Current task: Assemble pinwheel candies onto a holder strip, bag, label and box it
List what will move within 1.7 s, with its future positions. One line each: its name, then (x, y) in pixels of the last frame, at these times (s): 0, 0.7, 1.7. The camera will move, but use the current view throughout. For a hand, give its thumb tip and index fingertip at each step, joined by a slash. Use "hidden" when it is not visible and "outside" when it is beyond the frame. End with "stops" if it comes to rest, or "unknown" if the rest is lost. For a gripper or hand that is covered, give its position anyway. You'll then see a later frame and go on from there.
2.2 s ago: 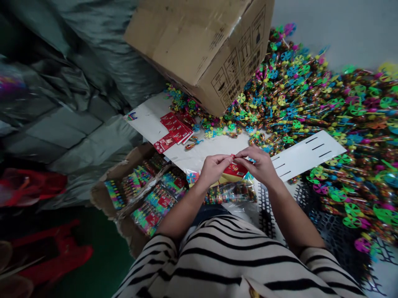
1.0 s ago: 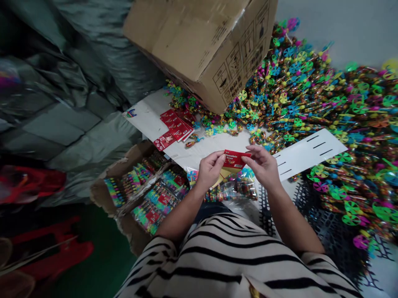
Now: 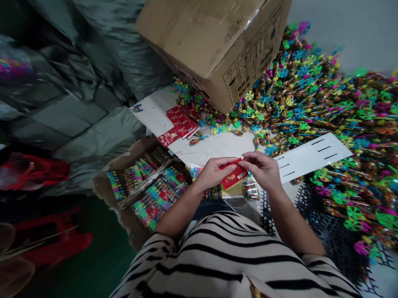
red sticker label: (233, 174) (232, 174) (219, 169)
left hand: (238, 168)/(242, 160) (235, 169)/(241, 164) (223, 158)/(225, 162)
right hand: (240, 163)/(241, 159) (240, 166)/(239, 166) (236, 173)/(232, 176)

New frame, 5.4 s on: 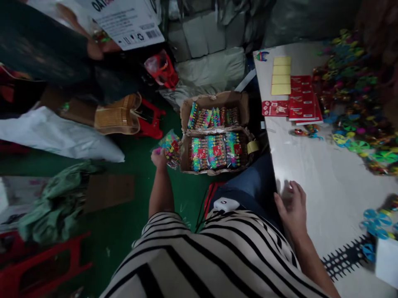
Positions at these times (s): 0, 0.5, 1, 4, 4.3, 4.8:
clear bag of pinwheel candies: (170, 148) (185, 160) (209, 116) hidden hidden hidden
left hand: (164, 149)/(163, 150) (179, 148)/(179, 148) (219, 120)/(222, 118) unknown
right hand: (275, 196)/(290, 181) (272, 192)/(284, 180) (270, 189)/(281, 179) (288, 198)/(286, 191) (321, 206)/(315, 199) (384, 256)/outside

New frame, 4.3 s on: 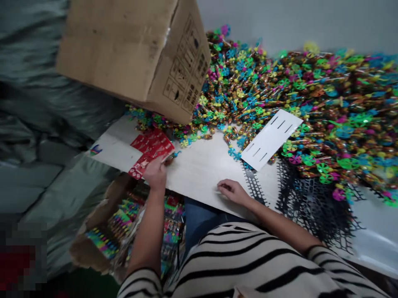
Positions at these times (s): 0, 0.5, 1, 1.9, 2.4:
black plastic holder strip: (254, 187) (254, 187) (254, 187) (269, 183) (238, 171)
left hand: (159, 163)/(160, 156) (183, 171)/(183, 159) (229, 159)/(235, 148) (231, 171)/(235, 163) (248, 179)/(247, 177)
right hand: (220, 189)/(217, 188) (258, 167)/(260, 158) (277, 155)/(283, 148) (280, 186)/(281, 188) (251, 178)/(249, 175)

